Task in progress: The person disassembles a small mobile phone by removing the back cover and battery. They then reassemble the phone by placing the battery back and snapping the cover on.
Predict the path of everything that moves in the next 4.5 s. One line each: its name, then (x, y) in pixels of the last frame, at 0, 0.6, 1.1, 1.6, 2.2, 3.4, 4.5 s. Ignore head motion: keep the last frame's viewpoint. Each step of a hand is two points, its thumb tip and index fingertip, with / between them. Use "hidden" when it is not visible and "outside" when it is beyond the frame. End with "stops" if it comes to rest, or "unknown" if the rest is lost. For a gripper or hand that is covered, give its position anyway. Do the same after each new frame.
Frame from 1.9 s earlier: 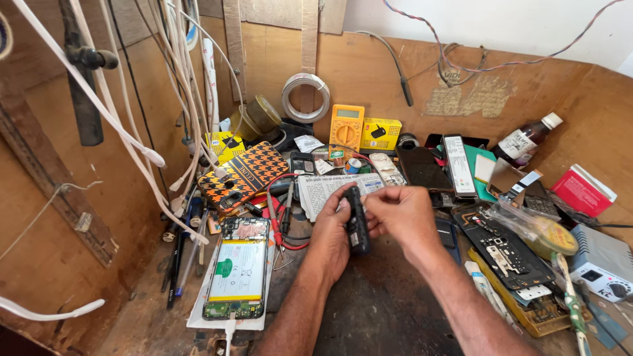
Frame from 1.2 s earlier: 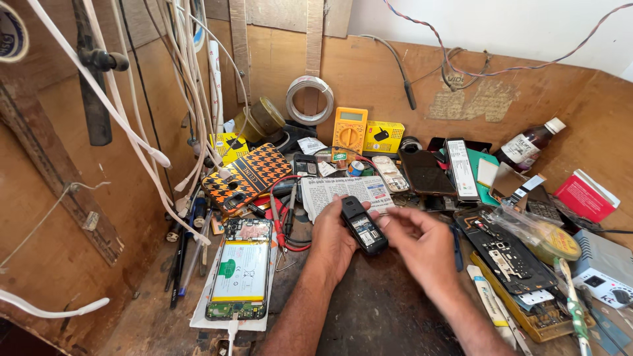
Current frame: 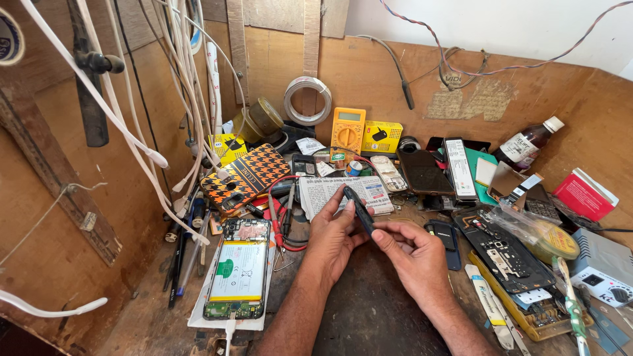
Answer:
small black mobile phone body: (360, 212) (362, 218) (361, 218) (362, 217) (361, 214) (377, 218) (397, 218)
blue phone front cover with keypad: hidden hidden hidden hidden hidden (374, 219) (358, 217)
right hand: (378, 235)/(376, 225) (363, 256)/(372, 241) (362, 256)/(373, 244) (359, 256)/(369, 242) (365, 243)/(371, 236) (385, 225)/(382, 209) (409, 217)/(403, 212)

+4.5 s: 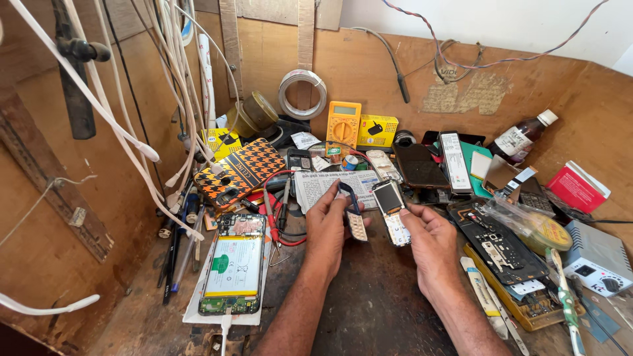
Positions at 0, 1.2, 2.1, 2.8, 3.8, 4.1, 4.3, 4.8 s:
small black mobile phone body: (393, 213) (392, 210) (390, 206) (375, 202) (380, 204) (383, 205) (387, 204) (377, 195)
blue phone front cover with keypad: (353, 212) (348, 200) (326, 189) stops
left hand: (344, 198)/(344, 181) (372, 206)/(335, 176) (370, 193)/(361, 180) (374, 206)/(373, 199) (380, 209)/(374, 197) (384, 209)/(382, 198) (383, 200)/(378, 190) (387, 200)/(371, 187)
right hand: (404, 212)/(398, 207) (405, 211)/(398, 207) (401, 208)/(396, 203) (413, 206)/(413, 201) (414, 211)/(412, 218) (398, 213)/(396, 219) (401, 213)/(402, 217) (385, 219)/(386, 218)

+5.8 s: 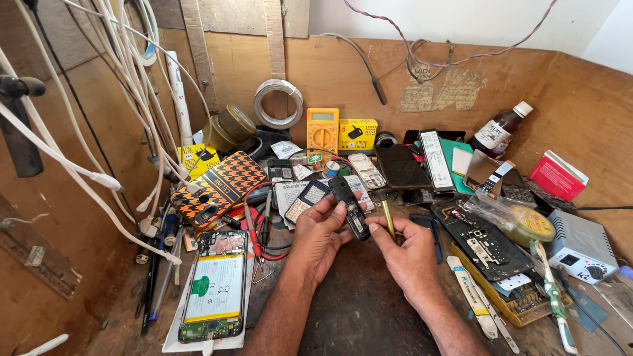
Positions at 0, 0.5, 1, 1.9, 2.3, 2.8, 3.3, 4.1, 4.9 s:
yellow-green precision screwdriver: (390, 222) (387, 222) (381, 222) (389, 221) (388, 221) (408, 216) (394, 222) (385, 225) (402, 213)
left hand: (344, 204)/(353, 193) (346, 206)/(353, 195) (345, 208)/(350, 194) (355, 213)/(357, 193) (356, 215)/(358, 194) (347, 207)/(354, 192) (346, 207)/(353, 193) (359, 207)/(350, 188) (355, 216)/(356, 200)
right hand: (373, 227)/(369, 221) (371, 230)/(366, 224) (370, 230)/(362, 224) (372, 228)/(371, 225) (371, 228)/(370, 226) (389, 221)/(386, 220) (374, 226)/(374, 222) (359, 237)/(367, 227) (392, 215)/(383, 227)

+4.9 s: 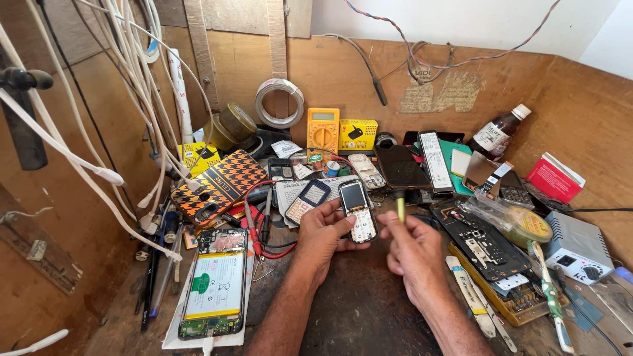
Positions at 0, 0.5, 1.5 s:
yellow-green precision screwdriver: (402, 214) (418, 211) (409, 214)
right hand: (392, 215)/(383, 227) (407, 206)/(401, 205) (405, 208)/(394, 211)

